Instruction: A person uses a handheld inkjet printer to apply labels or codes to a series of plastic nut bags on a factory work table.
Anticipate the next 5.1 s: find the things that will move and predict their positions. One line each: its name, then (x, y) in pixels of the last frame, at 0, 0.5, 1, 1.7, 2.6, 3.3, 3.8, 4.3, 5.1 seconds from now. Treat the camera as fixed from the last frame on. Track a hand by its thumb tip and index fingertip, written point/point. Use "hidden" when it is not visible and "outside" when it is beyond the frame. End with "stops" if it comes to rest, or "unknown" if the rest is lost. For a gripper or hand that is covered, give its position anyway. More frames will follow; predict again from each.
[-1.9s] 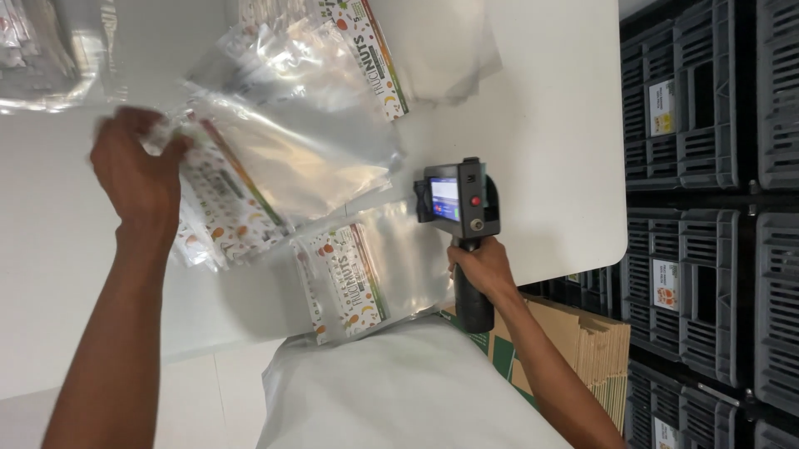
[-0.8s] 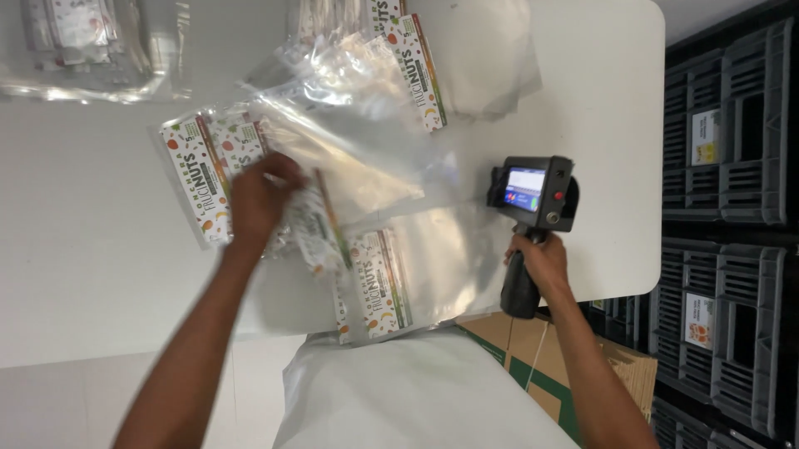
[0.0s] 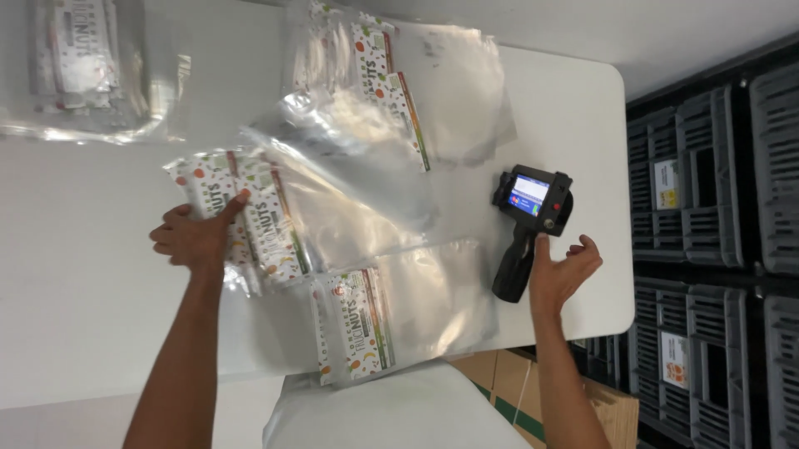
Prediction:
black handheld inkjet printer: (529, 221) (529, 221) (529, 221) (529, 221) (529, 221) (529, 221) (529, 221) (545, 222) (439, 276)
bunch of clear nut bags: (306, 206) (310, 199) (309, 172) (372, 195) (420, 161) (396, 70) (411, 108) stops
left hand: (244, 197)/(187, 215) (261, 182)/(203, 196) (252, 233)/(225, 203) (312, 212)/(308, 180) (251, 170)/(212, 133) (353, 285)/(328, 251) (378, 287)/(350, 263) (373, 293)/(368, 269) (389, 275)/(360, 259)
right hand: (543, 237)/(582, 238) (374, 187)/(403, 178) (393, 199)/(416, 164) (492, 228)/(455, 190) (472, 155)/(474, 135) (423, 111)/(427, 128) (532, 253)/(563, 247) (517, 240)/(519, 234) (424, 302)/(434, 305)

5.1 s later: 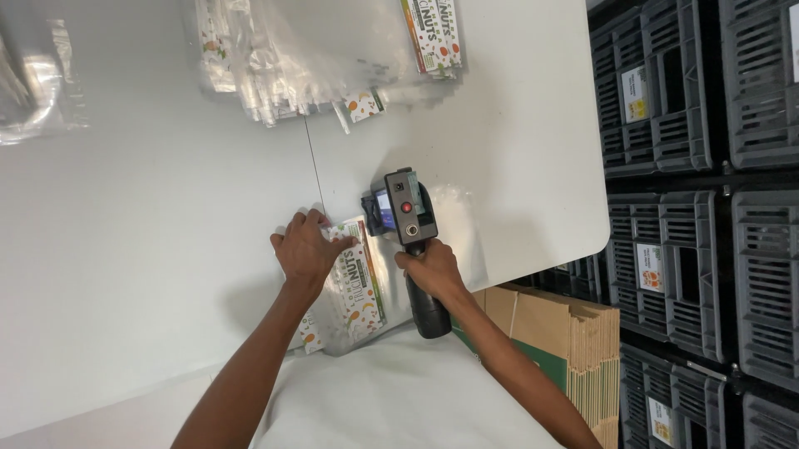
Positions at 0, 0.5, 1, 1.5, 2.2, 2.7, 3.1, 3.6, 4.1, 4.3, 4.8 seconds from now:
black handheld inkjet printer: (409, 232) (450, 221) (442, 228) (410, 231) (431, 230) (423, 230) (473, 218) (463, 224) (409, 234) (400, 233) (468, 218)
clear nut bag with printed header: (397, 268) (395, 268) (283, 184) (232, 180) (232, 180) (232, 180) (232, 180) hidden hidden hidden hidden
clear nut bag with printed header: hidden hidden (400, 266) (400, 266) (224, 207) (204, 206) (204, 206) (204, 206) hidden hidden hidden
clear nut bag with printed header: hidden hidden hidden hidden (401, 270) (401, 270) (397, 269) (298, 218) (229, 194) stops
left hand: (358, 240)/(325, 228) (342, 235)/(326, 227) (154, 185)/(151, 186) (341, 254)/(321, 225) (80, 183)/(82, 191) (348, 259)/(333, 229) (341, 247)/(333, 227) (200, 210)/(196, 197) (343, 257)/(326, 224) (341, 256)/(326, 232) (340, 246)/(331, 234)
right hand: (397, 262)/(409, 262) (431, 251)/(438, 252) (432, 258)/(435, 265) (402, 261)/(411, 262) (417, 259)/(426, 265) (411, 258)/(422, 261) (449, 246)/(456, 247) (451, 255)/(452, 259) (399, 264)/(410, 265) (394, 264)/(403, 264) (441, 247)/(452, 248)

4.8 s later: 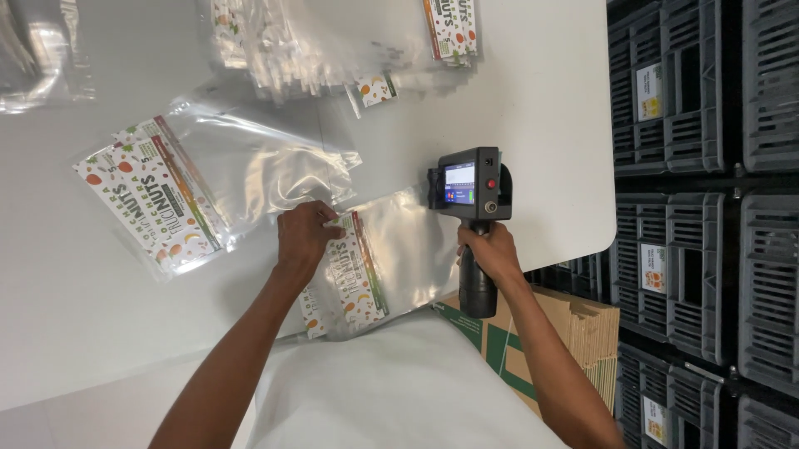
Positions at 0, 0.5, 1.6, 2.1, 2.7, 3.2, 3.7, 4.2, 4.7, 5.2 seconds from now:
black handheld inkjet printer: (474, 210) (451, 220) (475, 212) (457, 219) (420, 220) (457, 217) (405, 223) (459, 210) (456, 215) (412, 222)
clear nut bag with printed header: (399, 259) (239, 178) (213, 179) hidden hidden hidden hidden hidden hidden hidden
clear nut bag with printed header: hidden (396, 262) (396, 261) (302, 197) (223, 182) hidden hidden hidden hidden hidden
clear nut bag with printed header: hidden hidden hidden (403, 259) (403, 259) (307, 213) (199, 185) (199, 185) hidden hidden
clear nut bag with printed header: hidden hidden hidden hidden hidden (396, 262) (396, 262) (395, 260) (308, 211) (211, 184)
left hand: (344, 233)/(335, 220) (138, 155)/(117, 148) (337, 234)/(334, 225) (170, 181)/(173, 177) (341, 244)/(331, 218) (187, 189)/(191, 187) (333, 243)/(317, 214) (327, 231)/(329, 224) (201, 206)/(196, 196) (344, 247)/(329, 210)
right hand: (447, 237)/(457, 240) (442, 252)/(443, 253) (450, 235)/(459, 242) (448, 249)/(449, 250) (408, 249)/(416, 254) (437, 244)/(450, 243) (396, 256)/(405, 257) (439, 238)/(452, 235) (445, 246)/(445, 252) (401, 253)/(410, 254)

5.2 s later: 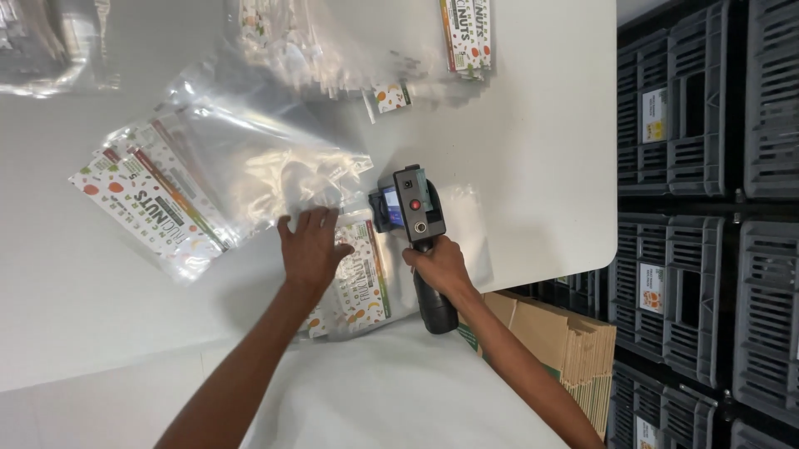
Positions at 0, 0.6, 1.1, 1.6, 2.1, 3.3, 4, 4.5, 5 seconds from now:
black handheld inkjet printer: (417, 228) (476, 222) (413, 227) (465, 219) (464, 220) (451, 226) (436, 222) (450, 224) (407, 227)
clear nut bag with printed header: (402, 264) (345, 226) (236, 179) (236, 179) (236, 179) hidden hidden hidden hidden
clear nut bag with printed header: hidden (401, 265) (401, 265) (394, 262) (349, 230) (226, 169) hidden hidden hidden
clear nut bag with printed header: hidden hidden hidden hidden (402, 266) (285, 193) (223, 185) (223, 185) hidden
clear nut bag with printed header: hidden hidden hidden hidden hidden (399, 264) (399, 264) (337, 211) (257, 181)
left hand: (348, 249)/(336, 212) (258, 198)/(257, 189) (333, 241)/(313, 205) (334, 234)/(330, 227) (273, 210)/(271, 200) (192, 194)/(170, 180) (339, 252)/(327, 224) (256, 195)/(249, 184) (335, 251)/(322, 219)
right hand: (405, 258)/(414, 260) (453, 247)/(459, 249) (402, 260)/(411, 260) (441, 244)/(450, 246) (440, 247)/(449, 249) (438, 255)/(444, 256) (422, 248)/(432, 253) (435, 249)/(442, 254) (397, 257)/(407, 256)

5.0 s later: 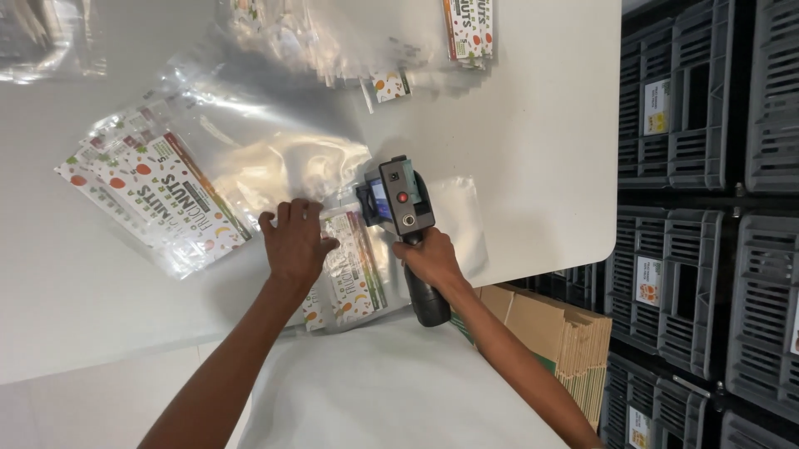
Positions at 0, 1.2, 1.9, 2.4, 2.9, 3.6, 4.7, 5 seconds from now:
black handheld inkjet printer: (404, 221) (417, 212) (437, 217) (415, 216) (436, 216) (443, 216) (484, 224) (483, 224)
clear nut bag with printed header: hidden (390, 255) (286, 181) (236, 166) hidden hidden hidden hidden
clear nut bag with printed header: hidden hidden (392, 255) (392, 255) (290, 190) (227, 162) stops
clear nut bag with printed header: hidden hidden hidden hidden (388, 262) (388, 262) (394, 253) (408, 241)
left hand: (331, 244)/(317, 211) (329, 240)/(315, 217) (173, 169)/(176, 156) (334, 237)/(321, 212) (200, 184)/(184, 163) (351, 242)/(332, 210) (350, 237)/(332, 231) (361, 244)/(336, 228)
right hand: (393, 251)/(404, 250) (402, 242)/(413, 243) (422, 245)/(429, 248) (402, 245)/(410, 244) (421, 244)/(428, 248) (421, 243)/(435, 239) (458, 252)/(470, 248) (461, 254)/(465, 251)

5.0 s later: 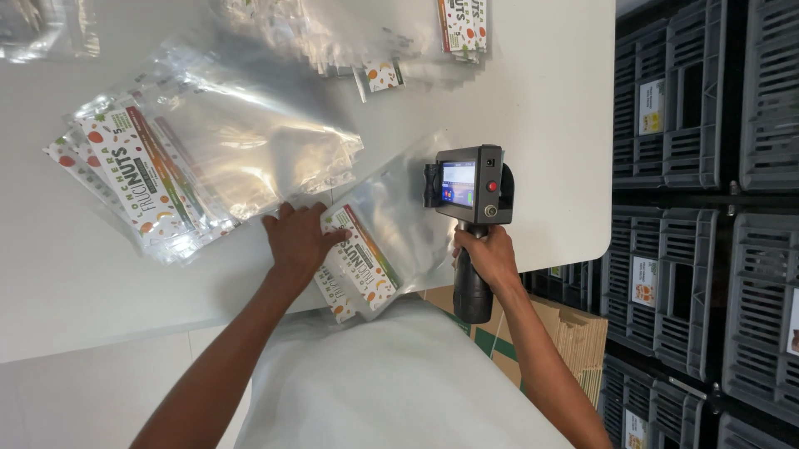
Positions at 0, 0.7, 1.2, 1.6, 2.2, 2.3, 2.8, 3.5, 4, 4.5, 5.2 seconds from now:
black handheld inkjet printer: (471, 212) (454, 202) (406, 202) (416, 188) (406, 203) (399, 204) (445, 178) (397, 203) (449, 180) (397, 202) (449, 180)
clear nut bag with printed header: (397, 231) (365, 233) (228, 156) (228, 156) hidden hidden hidden hidden hidden hidden hidden
clear nut bag with printed header: hidden (392, 235) (392, 235) (392, 235) (238, 165) (228, 164) (228, 164) hidden hidden hidden hidden
clear nut bag with printed header: hidden hidden hidden hidden (394, 233) (394, 233) (394, 233) (217, 163) (217, 163) hidden hidden
clear nut bag with printed header: hidden hidden hidden hidden hidden hidden hidden (393, 233) (388, 229) (232, 171) (232, 171)
left hand: (350, 233)/(325, 217) (279, 192)/(286, 186) (271, 200)/(232, 172) (333, 234)/(317, 209) (172, 182)/(59, 151) (275, 191)/(218, 162) (343, 231)/(326, 208) (317, 218)/(277, 185) (325, 215)/(320, 207) (325, 224)/(288, 194) (326, 212)/(325, 203)
right hand: (449, 242)/(454, 240) (435, 233)/(441, 229) (401, 231)/(410, 230) (408, 218)/(420, 216) (403, 232)/(404, 228) (395, 231)/(406, 231) (432, 206)/(441, 210) (395, 229)/(406, 231) (437, 206)/(444, 209) (396, 227)/(407, 230) (433, 209)/(445, 214)

